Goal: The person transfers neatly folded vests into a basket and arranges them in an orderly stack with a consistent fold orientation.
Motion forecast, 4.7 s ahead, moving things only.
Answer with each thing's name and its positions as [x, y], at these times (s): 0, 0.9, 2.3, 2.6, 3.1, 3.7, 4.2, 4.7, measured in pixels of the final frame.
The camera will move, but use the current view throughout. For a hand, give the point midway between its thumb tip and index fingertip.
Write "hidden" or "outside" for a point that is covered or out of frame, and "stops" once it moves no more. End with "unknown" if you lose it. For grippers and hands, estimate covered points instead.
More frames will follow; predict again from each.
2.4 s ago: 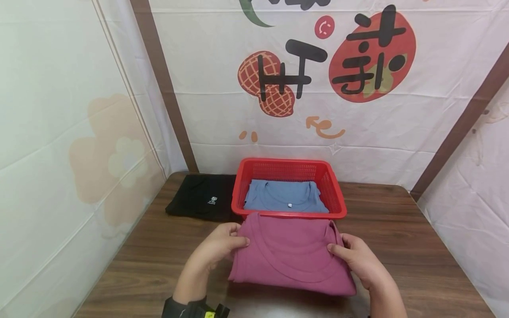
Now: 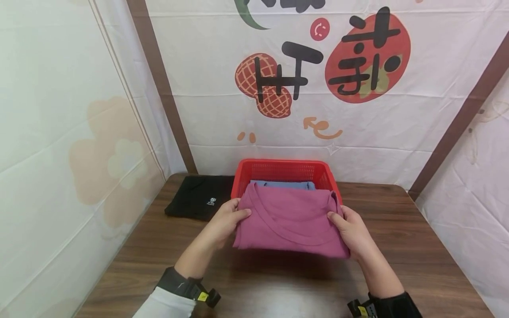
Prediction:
folded pink vest: [290, 219] [288, 207] [286, 187] [285, 184] [286, 180] [286, 182] stops
left hand: [241, 208] [242, 197] [243, 177] stops
right hand: [317, 212] [314, 200] [308, 180] [306, 177] [305, 174] [306, 176] stops

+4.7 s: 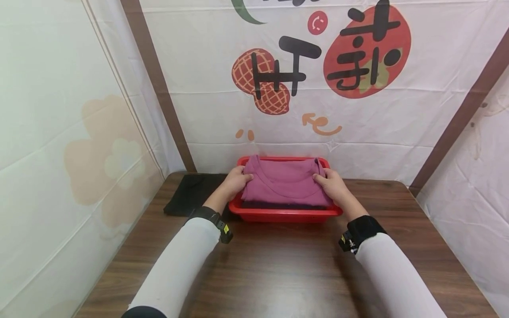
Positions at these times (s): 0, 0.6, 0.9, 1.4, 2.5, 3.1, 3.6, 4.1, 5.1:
folded pink vest: [285, 182] [284, 185] [282, 186] [282, 188] [283, 192] stops
left hand: [242, 173] [243, 175] [243, 176] [243, 178] [246, 185] stops
right hand: [303, 176] [301, 179] [301, 181] [300, 183] [300, 188] [299, 191] stops

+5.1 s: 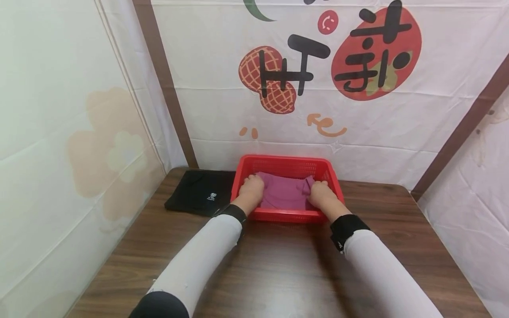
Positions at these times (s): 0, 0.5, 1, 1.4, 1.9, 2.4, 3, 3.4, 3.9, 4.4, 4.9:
left hand: [246, 187] [250, 183] [259, 187] [259, 193] [256, 201] [247, 215] [218, 223] [188, 213] [176, 204] stops
right hand: [302, 193] [302, 189] [297, 188] [297, 192] [295, 199] [275, 212] [248, 230] [229, 242] [213, 235] [206, 229] [204, 226]

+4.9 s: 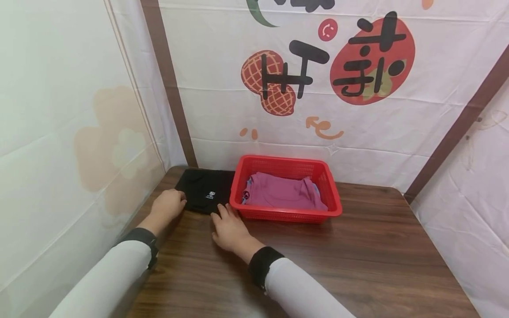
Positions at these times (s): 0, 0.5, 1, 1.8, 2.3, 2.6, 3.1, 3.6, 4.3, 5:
folded black vest with white logo: [205, 192] [205, 191] [204, 194] [201, 198] [201, 199] [201, 201] [200, 205] [197, 210] [196, 215] [195, 220]
left hand: [174, 200] [175, 198] [172, 203] [168, 207] [167, 209] [165, 212] [163, 216] [159, 222] [156, 229] [153, 233]
right hand: [203, 223] [206, 220] [206, 223] [203, 227] [202, 230] [200, 231] [198, 236] [195, 243] [192, 251] [191, 258]

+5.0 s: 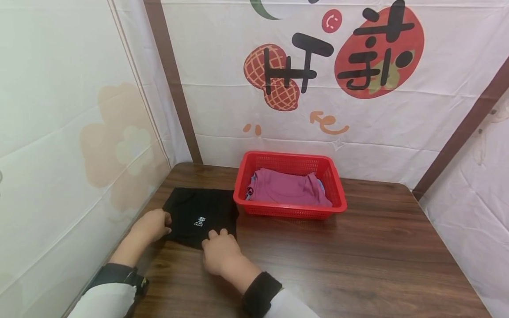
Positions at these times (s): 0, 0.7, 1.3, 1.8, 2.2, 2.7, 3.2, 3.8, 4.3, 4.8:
folded black vest with white logo: [199, 216] [198, 222] [197, 228] [198, 232] [199, 234] [203, 238] [207, 242] [213, 244] [218, 246] [225, 250]
left hand: [159, 228] [156, 234] [154, 240] [154, 245] [155, 248] [158, 252] [163, 256] [169, 260] [175, 263] [183, 266]
right hand: [195, 253] [192, 262] [192, 268] [193, 273] [195, 276] [199, 280] [202, 283] [210, 285] [216, 288] [226, 293]

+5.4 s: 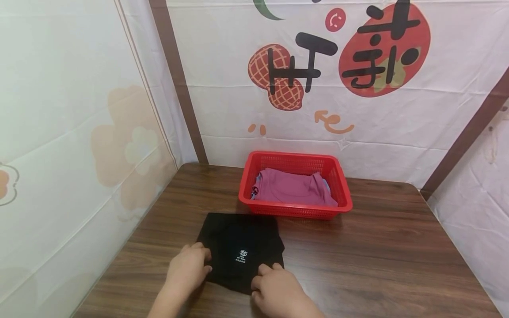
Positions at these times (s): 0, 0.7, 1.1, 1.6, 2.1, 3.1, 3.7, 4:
folded black vest with white logo: [241, 250] [252, 252] [262, 252] [274, 254] [286, 255] [298, 256] stops
left hand: [200, 265] [211, 266] [222, 267] [234, 269] [246, 270] [260, 271] [260, 270] [259, 263]
right hand: [242, 295] [257, 296] [268, 296] [282, 298] [296, 299] [311, 299] [310, 292] [312, 276]

